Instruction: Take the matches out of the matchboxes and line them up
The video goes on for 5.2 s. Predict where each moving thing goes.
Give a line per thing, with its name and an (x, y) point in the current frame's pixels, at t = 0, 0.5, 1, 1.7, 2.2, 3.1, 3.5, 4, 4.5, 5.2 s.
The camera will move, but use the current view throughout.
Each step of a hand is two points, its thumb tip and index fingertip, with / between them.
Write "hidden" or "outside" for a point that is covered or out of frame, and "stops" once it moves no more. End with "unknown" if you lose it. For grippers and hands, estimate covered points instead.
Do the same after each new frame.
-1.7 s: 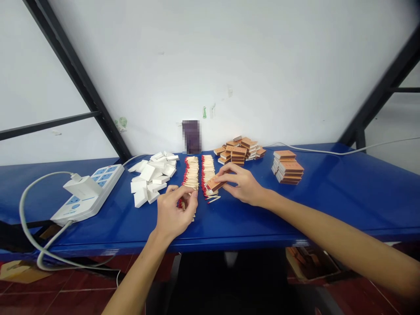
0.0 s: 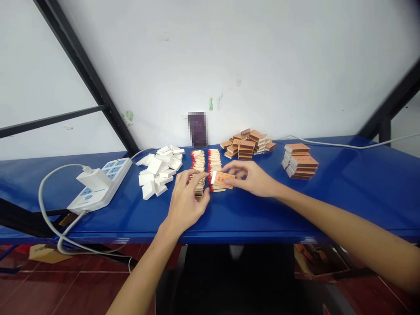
orange matchbox sleeve: (224, 180) (223, 187) (225, 188) (223, 187) (223, 186) (236, 185) (238, 181) (241, 181) (233, 177) (230, 172)
white matchbox tray: (214, 178) (213, 187) (215, 188) (213, 188) (213, 187) (218, 187) stops
left hand: (205, 188)/(208, 175) (208, 193)/(212, 179) (210, 196)/(214, 183) (208, 195)/(212, 182) stops
right hand: (224, 182)/(221, 174) (224, 189)/(219, 181) (225, 190)/(220, 184) (229, 195)/(227, 182) (228, 193)/(219, 183) (244, 192)/(235, 184) (245, 188)/(237, 181) (245, 186)/(240, 182) (240, 182)/(233, 176) (234, 170)/(224, 170)

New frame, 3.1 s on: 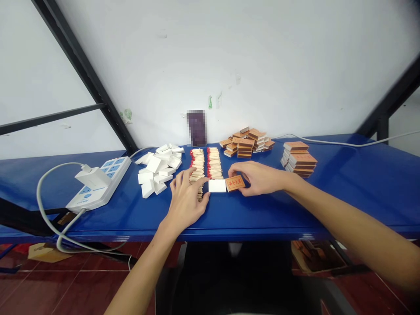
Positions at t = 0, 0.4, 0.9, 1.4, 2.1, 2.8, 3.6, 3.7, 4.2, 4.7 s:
orange matchbox sleeve: (235, 183) (237, 180) (240, 179) (233, 175) (229, 170) (221, 171) (225, 164) (227, 166) (220, 200) (224, 201)
right hand: (243, 190)/(234, 182) (244, 186)/(236, 179) (244, 184)/(239, 180) (239, 180)/(232, 174) (233, 168)/(223, 169) (224, 172)/(215, 163) (229, 162)/(222, 158) (231, 165)/(225, 162) (225, 210)/(223, 201) (227, 211)/(215, 196)

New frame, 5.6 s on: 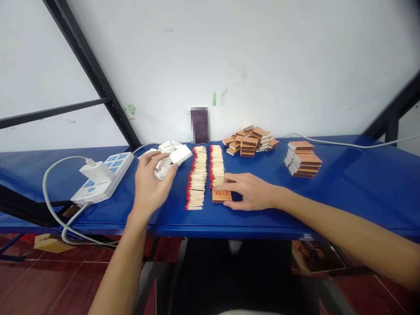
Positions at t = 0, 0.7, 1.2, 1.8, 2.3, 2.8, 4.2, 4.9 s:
orange matchbox sleeve: (222, 195) (239, 167) (255, 127) (260, 131) stops
white matchbox tray: (180, 155) (146, 189) (150, 196) stops
orange matchbox sleeve: hidden hidden hidden hidden hidden (272, 133) (238, 168) (235, 178)
white matchbox tray: hidden hidden hidden hidden hidden hidden (231, 170) (223, 178)
left hand: (176, 164)/(172, 156) (141, 191)/(139, 191) (142, 192)/(135, 193) (222, 232)/(224, 227) (220, 216)/(218, 201) (223, 215)/(223, 202) (217, 193)/(222, 197) (197, 189)/(207, 191)
right hand: (226, 203)/(214, 191) (241, 172)/(243, 167) (256, 133)/(257, 130) (280, 131)/(284, 131) (282, 143)/(290, 138) (262, 132)/(263, 133) (236, 172)/(225, 163) (228, 182)/(230, 178)

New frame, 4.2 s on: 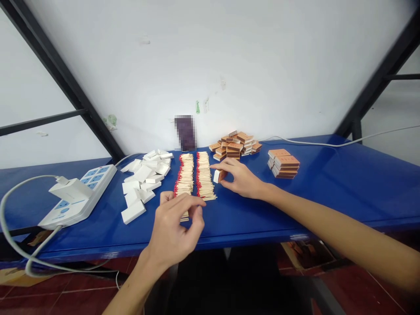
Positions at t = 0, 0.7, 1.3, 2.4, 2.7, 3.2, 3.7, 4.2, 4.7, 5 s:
orange matchbox sleeve: (223, 175) (220, 186) (213, 197) (211, 197) (211, 198) (220, 194) (232, 169) (232, 162) stops
white matchbox tray: (217, 177) (206, 187) (196, 197) (197, 202) (198, 202) (201, 200) stops
left hand: (199, 204)/(206, 208) (179, 202)/(188, 204) (200, 202)/(206, 188) (200, 205)/(204, 195) (200, 205)/(203, 196) (199, 205)/(202, 198) (198, 205)/(201, 198) (198, 205)/(201, 197) stops
right hand: (222, 179)/(211, 170) (214, 190)/(216, 186) (213, 200)/(202, 192) (214, 206)/(208, 194) (213, 206)/(208, 193) (224, 202)/(219, 191) (233, 173)/(232, 167) (234, 168)/(229, 162) (214, 214)/(229, 201) (210, 207)/(224, 200)

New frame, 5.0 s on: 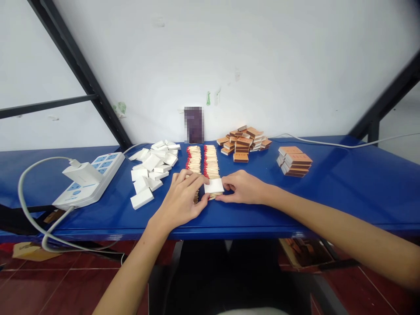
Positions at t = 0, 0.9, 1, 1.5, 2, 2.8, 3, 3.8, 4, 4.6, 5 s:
white matchbox tray: (214, 186) (139, 174) (138, 175) (128, 189) stops
orange matchbox sleeve: hidden hidden hidden hidden hidden (226, 173) (227, 186) (212, 179) (221, 174) (216, 184) (222, 192)
white matchbox tray: hidden hidden hidden hidden hidden (213, 174) (212, 183) (209, 178) (208, 176) (207, 185) (211, 193)
bunch of orange matchboxes: (298, 164) (298, 164) (297, 164) (291, 162) (261, 173) (253, 169) stops
left hand: (205, 193)/(209, 186) (136, 180)/(133, 170) (139, 181)/(135, 172) (136, 172)/(134, 164) (145, 171)/(146, 165) (192, 186)/(191, 174) (212, 197)/(212, 180) (212, 187)/(208, 179) (192, 179)/(196, 179) (187, 178)/(174, 194) (199, 190)/(192, 203)
right hand: (217, 199)/(232, 192) (232, 164)/(231, 161) (254, 143)/(252, 134) (280, 169)/(294, 152) (259, 180)/(253, 167) (222, 180)/(223, 179) (219, 190)/(220, 187) (225, 182)/(214, 178) (224, 177)/(214, 169) (220, 181)/(206, 176) (220, 189)/(211, 187)

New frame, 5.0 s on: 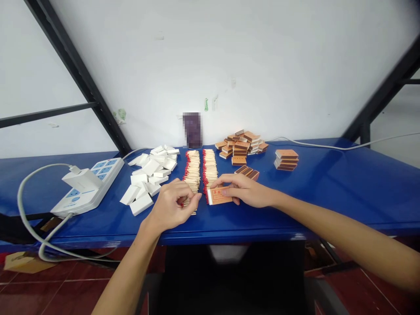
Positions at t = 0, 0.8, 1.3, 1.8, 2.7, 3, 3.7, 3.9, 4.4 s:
orange matchbox sleeve: (221, 195) (221, 200) (231, 198) (239, 156) stops
white matchbox tray: (210, 197) (210, 202) (213, 201) (214, 200) (214, 199) (214, 197) (206, 184) (182, 174) (137, 188)
left hand: (199, 194)/(191, 207) (208, 208)/(208, 196) (204, 209)/(205, 196) (205, 209)/(204, 197) (205, 207)/(205, 195) (205, 206)/(205, 194) (199, 193)/(196, 182) (175, 183)/(172, 175) (133, 193)/(128, 188)
right hand: (219, 192)/(210, 191) (224, 209)/(214, 196) (235, 206)/(227, 196) (238, 163)/(234, 151) (244, 157)/(241, 160) (226, 221)/(227, 220) (228, 219)/(220, 216) (228, 218)/(218, 215) (223, 217)/(223, 220)

